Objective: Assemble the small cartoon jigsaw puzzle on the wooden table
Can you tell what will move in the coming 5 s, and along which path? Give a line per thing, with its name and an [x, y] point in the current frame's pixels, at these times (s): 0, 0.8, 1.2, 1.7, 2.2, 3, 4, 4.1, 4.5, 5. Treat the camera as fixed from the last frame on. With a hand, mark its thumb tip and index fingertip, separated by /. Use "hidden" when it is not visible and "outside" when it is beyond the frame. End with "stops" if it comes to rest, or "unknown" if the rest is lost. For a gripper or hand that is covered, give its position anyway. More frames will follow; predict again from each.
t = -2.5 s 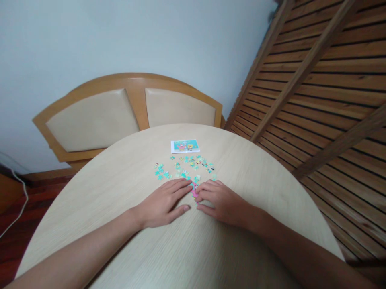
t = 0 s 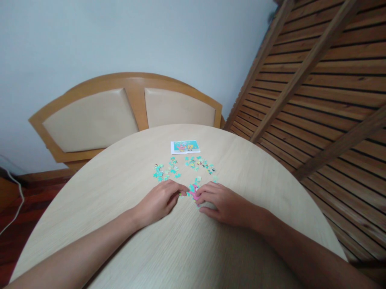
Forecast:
yellow-green puzzle piece: hidden [191, 211] [191, 210] [206, 212] [202, 204] [200, 203] [199, 205] stops
left hand: [179, 195]/[188, 195] [191, 213]/[194, 207] [180, 202]/[198, 192] [180, 207]/[200, 199] [179, 207]/[201, 202] [180, 207]/[200, 201] [187, 212]/[199, 208] stops
right hand: [201, 209]/[198, 206] [201, 210]/[196, 204] [191, 219]/[191, 210] [208, 217]/[209, 210] [203, 210]/[205, 203] [201, 206]/[203, 204] [204, 208]/[199, 207] [203, 201]/[196, 195] [204, 191]/[198, 182] [212, 181]/[206, 177]

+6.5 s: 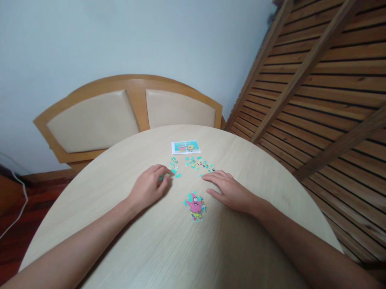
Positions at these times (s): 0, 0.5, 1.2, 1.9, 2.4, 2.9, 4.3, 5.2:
pale turquoise puzzle piece: hidden hidden hidden hidden hidden hidden [191, 189] [198, 195]
left hand: [169, 177]/[171, 175] [158, 173]/[164, 172] [163, 176]/[166, 171] [162, 180]/[164, 174] [163, 186]/[163, 187] [177, 192]/[176, 184] [190, 214]/[193, 205] [190, 209]/[197, 205]
right hand: [207, 190]/[201, 180] [207, 190]/[201, 180] [207, 190]/[201, 181] [207, 190]/[201, 181] [207, 190]/[201, 181] [207, 190]/[200, 181] [200, 206]/[192, 189] [202, 196]/[200, 194]

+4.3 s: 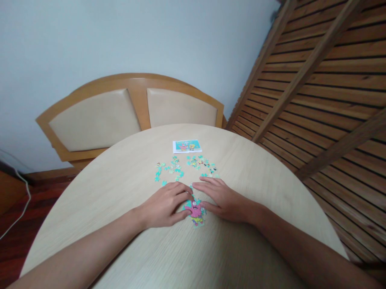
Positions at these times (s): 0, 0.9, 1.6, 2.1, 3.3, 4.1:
yellow-green puzzle piece: [199, 220] [198, 216] [198, 212] stops
pale turquoise puzzle piece: [192, 188] [199, 194] [205, 192] [202, 192] [199, 194] [198, 193]
left hand: [191, 212]/[194, 203] [192, 207]/[198, 204] [193, 214]/[202, 202] stops
right hand: [201, 205]/[193, 188] [204, 195]/[201, 193] [206, 195]/[207, 191] [205, 188]/[204, 189] [203, 193]/[199, 194] [205, 188]/[199, 180]

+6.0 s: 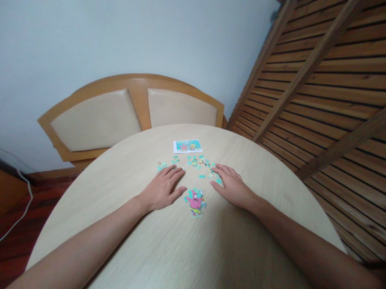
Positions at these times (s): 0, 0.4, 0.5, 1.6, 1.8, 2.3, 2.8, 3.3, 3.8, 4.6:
white and turquoise puzzle piece: [185, 171] [194, 179] [195, 182] [206, 189] [209, 188] [208, 188] [209, 189] [203, 187] [202, 187] [202, 190]
left hand: [186, 189]/[186, 173] [188, 196]/[197, 184] [189, 200]/[198, 188] [194, 218]/[203, 206] stops
right hand: [213, 181]/[211, 170] [203, 190]/[195, 179] [202, 193]/[193, 181] [211, 188]/[204, 192] [213, 186]/[206, 187] [210, 190]/[208, 188] [210, 192]/[209, 187] [205, 186]/[202, 186] [205, 185]/[202, 185] [204, 190]/[200, 191]

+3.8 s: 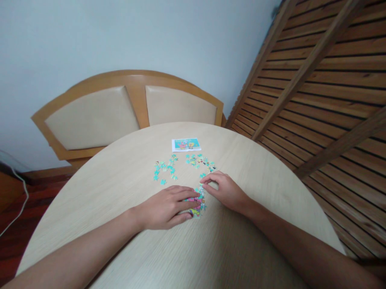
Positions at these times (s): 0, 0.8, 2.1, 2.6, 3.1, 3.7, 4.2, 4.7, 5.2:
partly assembled puzzle section with pink cartoon character: [197, 203] [197, 203] [197, 203] [197, 203] [197, 203] [197, 203] [197, 203] [195, 195] [196, 200]
yellow-green puzzle piece: [197, 213] [197, 213] [197, 213] [197, 213] [197, 213] [197, 213] [197, 213] [197, 204] [196, 210]
turquoise patterned puzzle piece: hidden hidden hidden hidden hidden hidden [226, 166] [206, 195] [206, 191]
right hand: [203, 184]/[200, 184] [203, 190]/[199, 191] [211, 179]/[207, 176] [215, 174]/[215, 167] [206, 177]/[206, 164] [205, 173]/[203, 161] [229, 167]/[225, 167] [211, 193]/[206, 197] [207, 196]/[202, 188]

